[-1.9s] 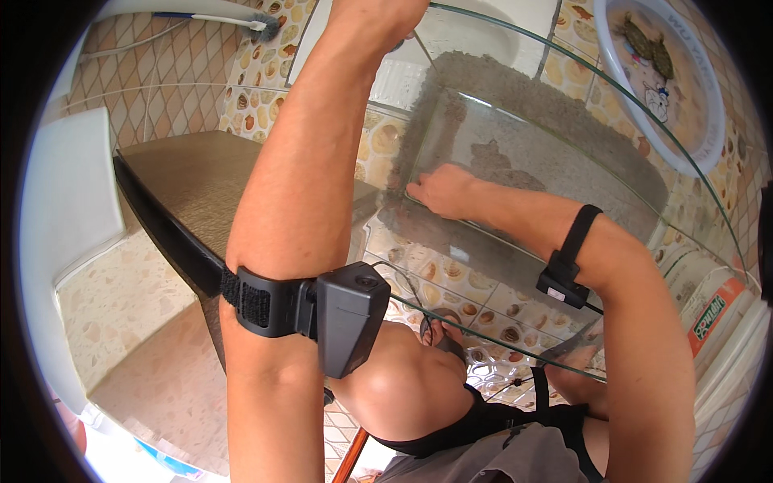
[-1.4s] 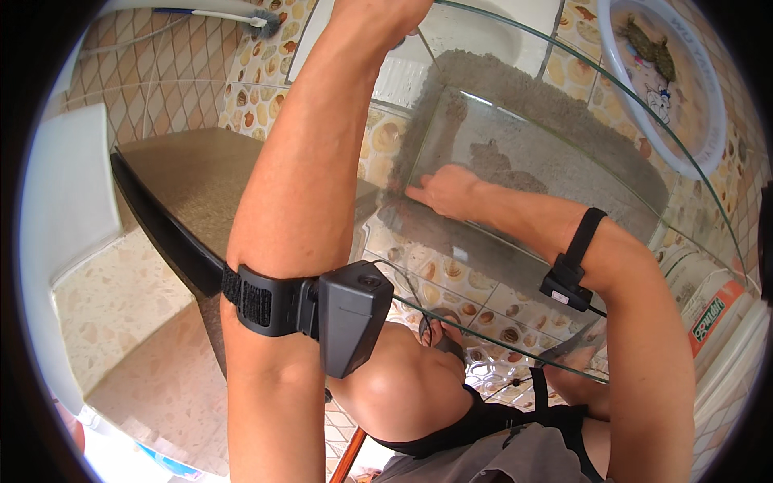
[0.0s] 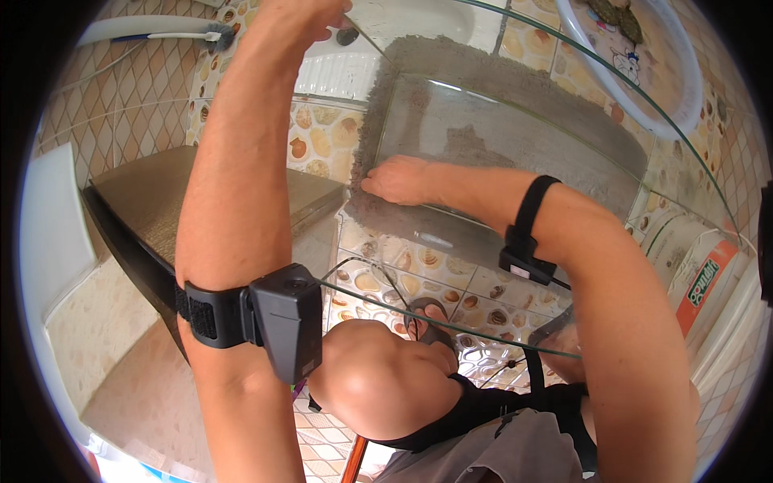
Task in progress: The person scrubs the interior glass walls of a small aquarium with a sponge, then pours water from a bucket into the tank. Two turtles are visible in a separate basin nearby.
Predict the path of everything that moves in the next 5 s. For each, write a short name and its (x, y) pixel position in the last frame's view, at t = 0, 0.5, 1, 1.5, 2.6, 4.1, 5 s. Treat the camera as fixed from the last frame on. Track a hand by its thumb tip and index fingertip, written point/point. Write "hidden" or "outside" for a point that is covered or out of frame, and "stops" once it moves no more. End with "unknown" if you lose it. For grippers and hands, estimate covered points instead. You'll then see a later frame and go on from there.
small brown scrubbing sponge: hidden hidden hidden (488, 207) (420, 155) (453, 98) (499, 117)
right hand: (389, 192)/(386, 189) (445, 213)/(439, 214) (410, 207)/(395, 205) (497, 218)/(490, 218) (432, 155)/(425, 145) (471, 136)/(471, 124) (520, 155)/(511, 126)

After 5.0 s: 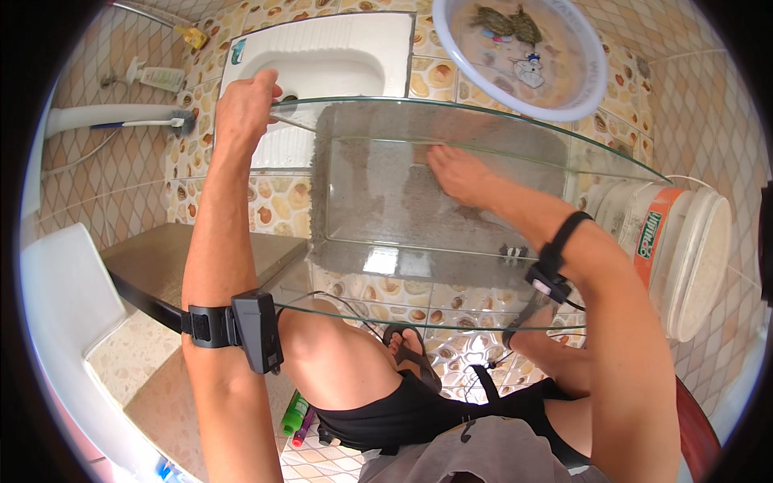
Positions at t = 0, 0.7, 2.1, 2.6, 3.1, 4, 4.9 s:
small brown scrubbing sponge: (422, 153) (440, 179) (474, 223) (469, 240) (473, 244) (440, 244) (448, 203)
left hand: (270, 72)/(275, 96) (266, 68)/(271, 90) (446, 236)/(451, 237) (449, 246)/(448, 246) (448, 251)/(469, 259) (436, 254)/(442, 254) (433, 227)/(439, 218)
right hand: (446, 180)/(434, 158) (448, 203)/(449, 201) (532, 241)/(524, 235) (543, 226)/(541, 218) (538, 269)/(537, 264) (531, 288)/(527, 280) (543, 273)/(536, 260)

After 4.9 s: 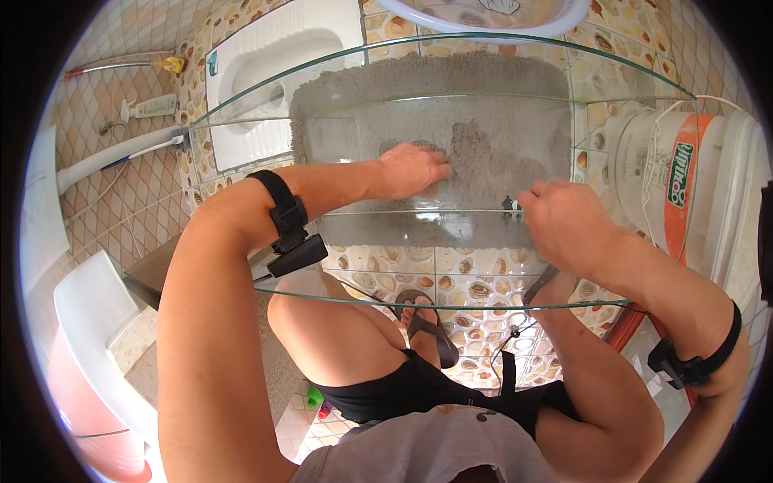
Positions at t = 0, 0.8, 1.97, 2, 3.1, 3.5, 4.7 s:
small brown scrubbing sponge: (440, 159) (400, 191) (478, 192) (481, 190) (511, 193) (525, 192) (564, 195)
left hand: (426, 187)/(432, 177) (382, 210)/(381, 206) (461, 205)/(481, 207) (465, 205)/(485, 207) (485, 205)/(506, 208) (496, 199)/(515, 206) (552, 204)/(568, 203)
right hand: (543, 229)/(534, 214) (529, 205)/(518, 194) (530, 162)/(525, 156) (526, 159)/(521, 154) (524, 142)/(532, 139) (537, 132)/(544, 130) (603, 127)/(598, 115)

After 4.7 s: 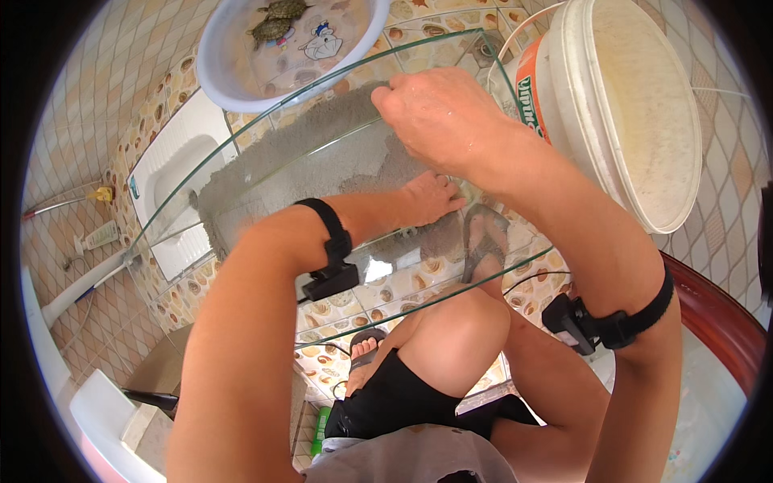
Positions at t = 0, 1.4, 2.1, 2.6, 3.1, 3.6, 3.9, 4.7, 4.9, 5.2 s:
left hand: (447, 205)/(465, 197) (456, 202)/(474, 202) (464, 202)/(477, 196) (449, 210)/(468, 205) (437, 213)/(462, 205) (450, 203)/(470, 195) (453, 205)/(471, 198) (457, 194)/(469, 188) stops
right hand: (412, 122)/(405, 114) (472, 184)/(471, 179) (468, 186)/(471, 181) (472, 191)/(471, 179) (473, 190)/(470, 179) (467, 185)/(470, 179) stops

